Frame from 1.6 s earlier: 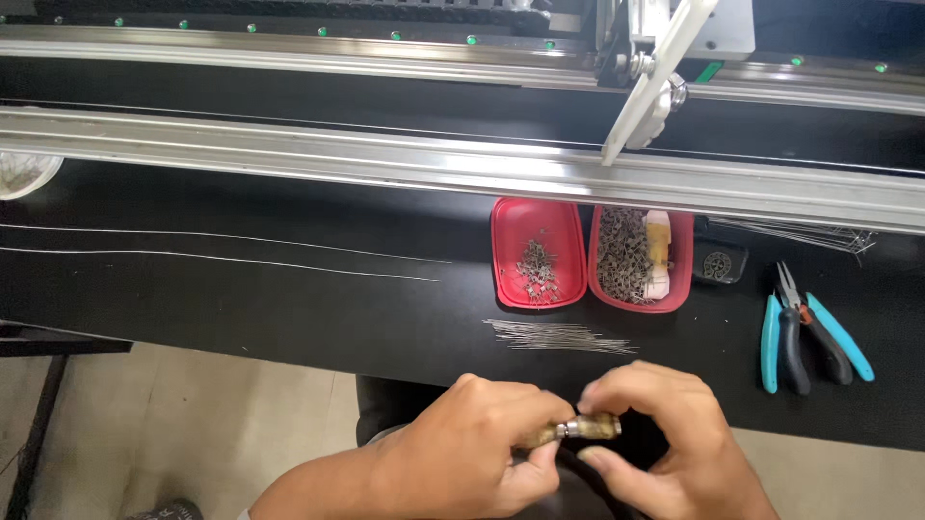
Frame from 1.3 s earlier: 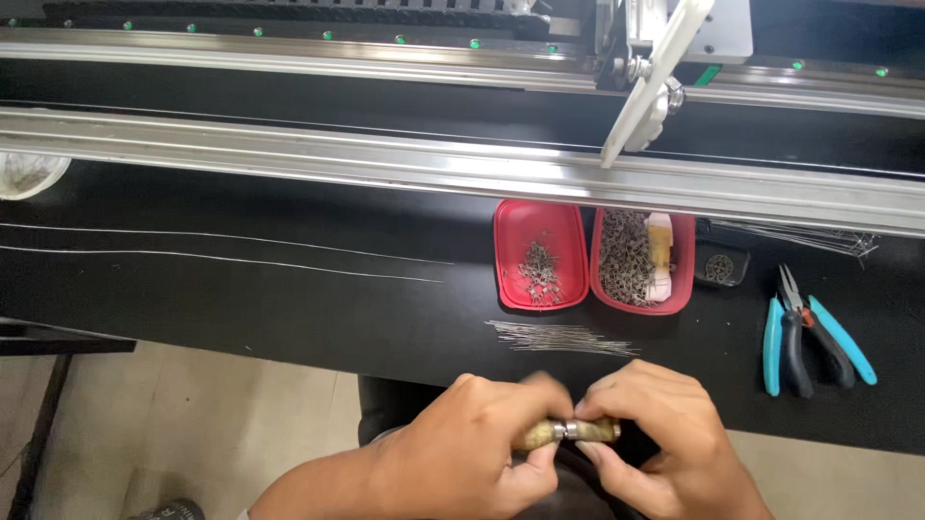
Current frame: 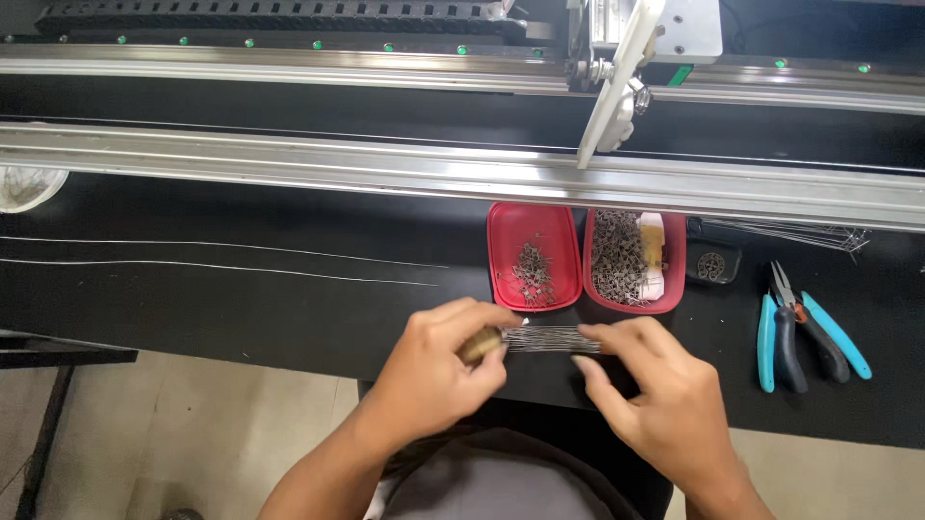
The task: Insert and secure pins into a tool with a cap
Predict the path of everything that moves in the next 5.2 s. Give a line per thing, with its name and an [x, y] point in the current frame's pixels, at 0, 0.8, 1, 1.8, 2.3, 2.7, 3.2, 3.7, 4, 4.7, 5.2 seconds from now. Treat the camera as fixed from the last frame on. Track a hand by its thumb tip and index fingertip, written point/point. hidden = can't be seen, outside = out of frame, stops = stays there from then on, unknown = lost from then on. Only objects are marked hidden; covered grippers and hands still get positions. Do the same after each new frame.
wooden-handled tool with metal shaft: [484, 342] [526, 420] [529, 426] [508, 429] [516, 439] [526, 433] [534, 437] [536, 430] [527, 430] [520, 371] [522, 390]
wooden cap with metal collar: hidden [616, 406] [615, 405] [611, 398] [567, 438] [574, 428] [582, 428] [590, 425] [656, 414] hidden hidden
thin metal pin: hidden [583, 381] [576, 398] [559, 443] [547, 476] [555, 464] [565, 449] [561, 427] hidden hidden hidden
left hand: [497, 355]/[516, 334] [544, 443]/[537, 408] [552, 448]/[530, 405] [519, 445]/[526, 425] [525, 455]/[534, 435] [524, 446]/[535, 440] [537, 453]/[554, 418] [538, 445]/[543, 429] [528, 436]/[535, 407] [525, 367]/[538, 334] outside
right hand: [607, 359]/[591, 346] [568, 414]/[576, 425] [561, 417]/[568, 426] [617, 410]/[588, 398] [579, 430]/[556, 406] [573, 436]/[564, 422] [601, 428]/[595, 440] [584, 426]/[589, 414] [639, 436]/[625, 421] [634, 508]/[694, 496] [604, 360]/[603, 339]

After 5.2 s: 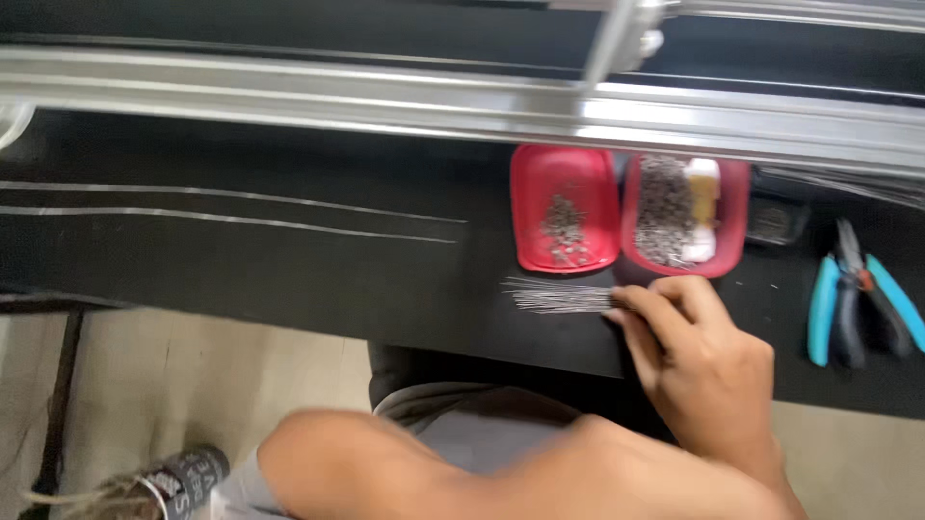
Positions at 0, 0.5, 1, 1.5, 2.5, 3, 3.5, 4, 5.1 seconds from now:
wooden-handled tool with metal shaft: [527, 344] [529, 366] [532, 391] [546, 407] [529, 390] [543, 402] [547, 399] [549, 403] [493, 313]
wooden cap with metal collar: hidden hidden [687, 391] [656, 386] [603, 381] [597, 400] [601, 393] [600, 394] hidden
thin metal pin: hidden hidden [600, 402] [584, 399] [574, 390] [569, 385] [578, 422] [577, 419] hidden
left hand: outside outside/[889, 490] [540, 406]/[540, 381] [555, 434]/[556, 399] [535, 413]/[548, 390] [548, 424]/[569, 371] [549, 418]/[571, 398] [543, 415]/[565, 388] [500, 323]/[516, 279]
right hand: [613, 314]/[614, 292] [606, 303]/[608, 300] [638, 371]/[635, 381] [595, 369]/[599, 384] [621, 399]/[619, 389] [607, 406]/[601, 393] [603, 410]/[599, 377] [618, 403]/[605, 408] [600, 296]/[603, 294]

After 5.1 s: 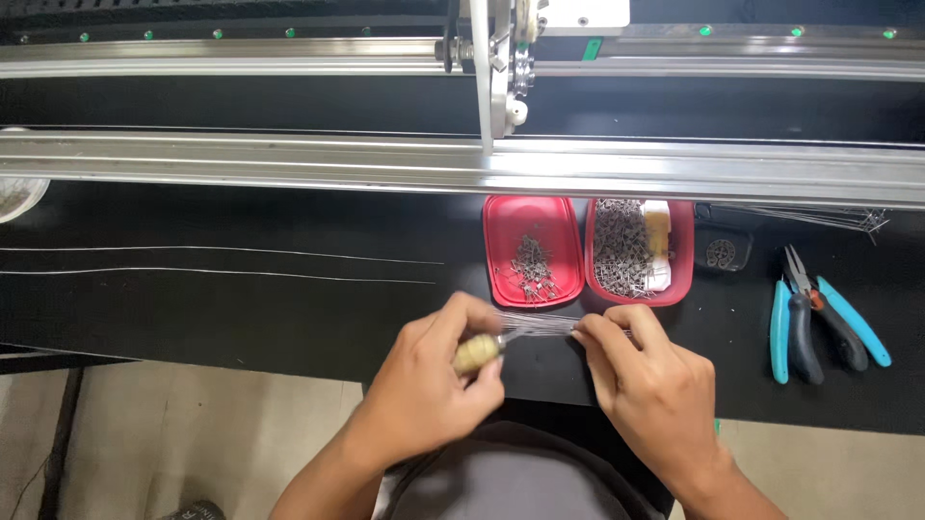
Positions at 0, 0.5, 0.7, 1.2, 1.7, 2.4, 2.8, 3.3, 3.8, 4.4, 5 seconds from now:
wooden-handled tool with metal shaft: [480, 351] [511, 422] [517, 427] [528, 453] [503, 431] [527, 438] [530, 443] [525, 428] [497, 363] [452, 361] [517, 424]
wooden cap with metal collar: hidden [629, 405] [617, 406] [600, 386] [591, 428] [578, 434] [576, 430] [579, 421] hidden hidden [615, 402]
thin metal pin: hidden [562, 406] [568, 383] [553, 411] [535, 443] [551, 422] [559, 467] [549, 410] hidden hidden hidden
left hand: [487, 360]/[499, 317] [521, 444]/[524, 413] [529, 454]/[528, 422] [531, 466]/[544, 443] [513, 456]/[526, 434] [532, 455]/[537, 423] [528, 456]/[547, 423] [531, 448]/[534, 431] [505, 383]/[522, 355] [418, 341]/[433, 331] [527, 450]/[529, 411]
right hand: [582, 330]/[584, 328] [582, 390]/[580, 396] [563, 394]/[564, 407] [579, 403]/[575, 396] [596, 447]/[583, 423] [574, 433]/[578, 422] [599, 437]/[579, 442] [575, 423]/[575, 413] [627, 365]/[609, 360] [587, 334]/[586, 330] [556, 409]/[563, 418]

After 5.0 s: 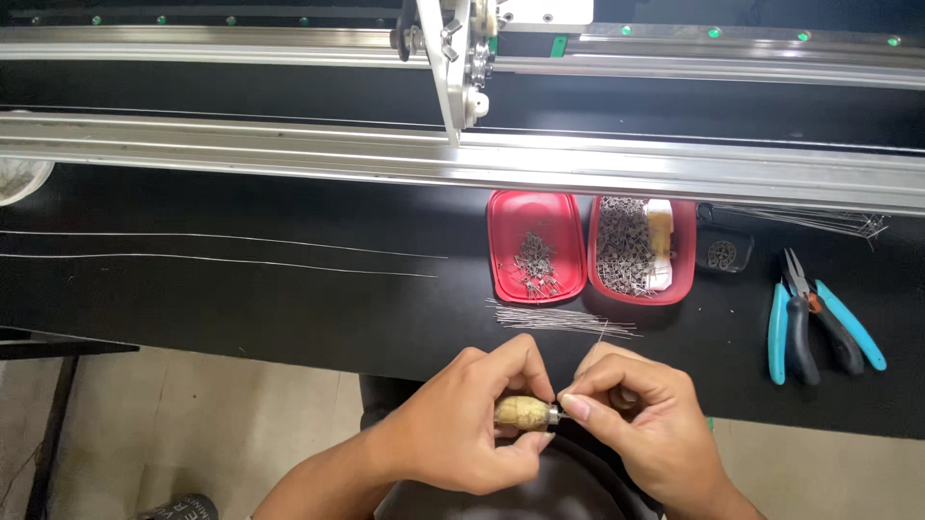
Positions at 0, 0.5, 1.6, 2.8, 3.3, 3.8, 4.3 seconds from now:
wooden-handled tool with metal shaft: [526, 413] [573, 432] [525, 424] [535, 408] [515, 377] [485, 332] [523, 396]
wooden cap with metal collar: [626, 394] [610, 379] [582, 424] [587, 398] [645, 352] [645, 370] [644, 388]
thin metal pin: [590, 357] [572, 360] hidden [561, 409] hidden hidden hidden
left hand: [536, 439]/[538, 401] [537, 423]/[554, 416] [536, 443]/[549, 392] [539, 422]/[559, 409] [520, 393]/[529, 353] [496, 339]/[504, 300] [537, 416]/[534, 389]
right hand: [565, 400]/[572, 409] [569, 376]/[584, 397] [577, 433]/[574, 416] [588, 409]/[589, 391] [631, 371]/[636, 352] [587, 321]/[589, 316] [596, 374]/[597, 380]

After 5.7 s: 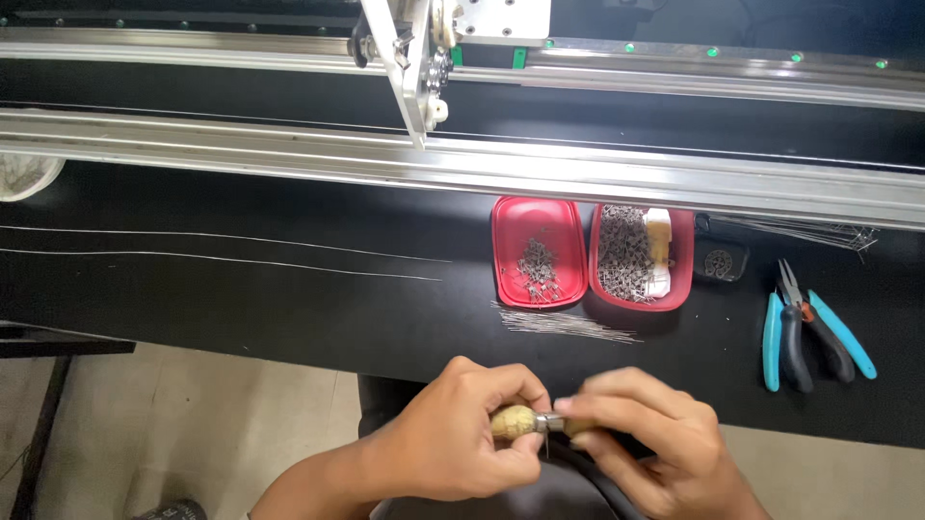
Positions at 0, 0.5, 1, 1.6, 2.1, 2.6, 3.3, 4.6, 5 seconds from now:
wooden-handled tool with metal shaft: [516, 422] [529, 424] [532, 427] [536, 417] [499, 343] [494, 364] [530, 418] [533, 426] [538, 429]
wooden cap with metal collar: [569, 423] [582, 420] [579, 418] [582, 408] hidden hidden [625, 396] [585, 424] [582, 419]
thin metal pin: [548, 441] [562, 466] [559, 441] [563, 418] hidden hidden hidden hidden hidden
thin metal pin: hidden hidden hidden hidden hidden hidden [575, 374] [562, 462] [570, 452]
left hand: [524, 442]/[535, 425] [528, 438]/[553, 425] [529, 440]/[542, 416] [534, 422]/[525, 413] [508, 357]/[522, 336] [505, 375]/[498, 355] [544, 443]/[541, 414] [538, 446]/[559, 397] [537, 445]/[550, 419]
right hand: [587, 427]/[568, 404] [581, 425]/[574, 405] [602, 419]/[584, 426] [597, 398]/[602, 422] [604, 353]/[591, 330] [595, 331]/[596, 325] [572, 381]/[572, 394] [587, 429]/[585, 423] [603, 419]/[594, 434]

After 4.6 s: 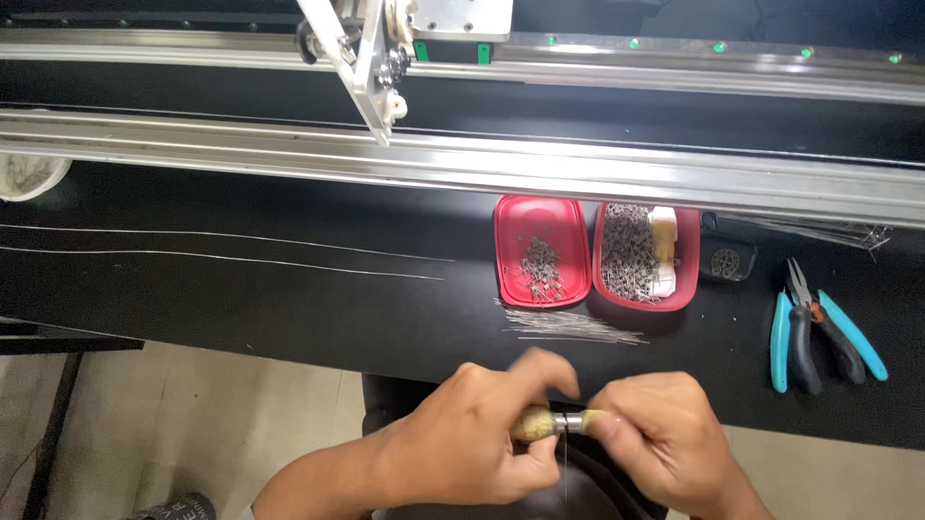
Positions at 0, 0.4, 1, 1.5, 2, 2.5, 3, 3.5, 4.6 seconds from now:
wooden-handled tool with metal shaft: [536, 423] [541, 427] [540, 423] [533, 415] [491, 313] [501, 386] [536, 418] [531, 418] [548, 431]
wooden cap with metal collar: [588, 422] [586, 417] [588, 413] [596, 407] [606, 409] [615, 411] [624, 413] [620, 376] [597, 421]
thin metal pin: [565, 459] [573, 450] [569, 437] [561, 413] hidden hidden hidden hidden hidden
thin metal pin: hidden hidden hidden hidden hidden hidden [584, 360] hidden [583, 470]
left hand: [541, 443]/[562, 395] [541, 443]/[553, 416] [540, 437]/[557, 405] [533, 419]/[532, 402] [503, 324]/[533, 288] [509, 399]/[505, 379] [551, 441]/[546, 409] [542, 433]/[555, 409] [547, 442]/[554, 435]
right hand: [591, 426]/[589, 421] [607, 417]/[598, 432] [606, 416]/[600, 433] [599, 411]/[598, 410] [584, 346]/[588, 311] [607, 342]/[605, 336] [570, 401]/[569, 413] [598, 387]/[593, 387] [612, 425]/[603, 415]

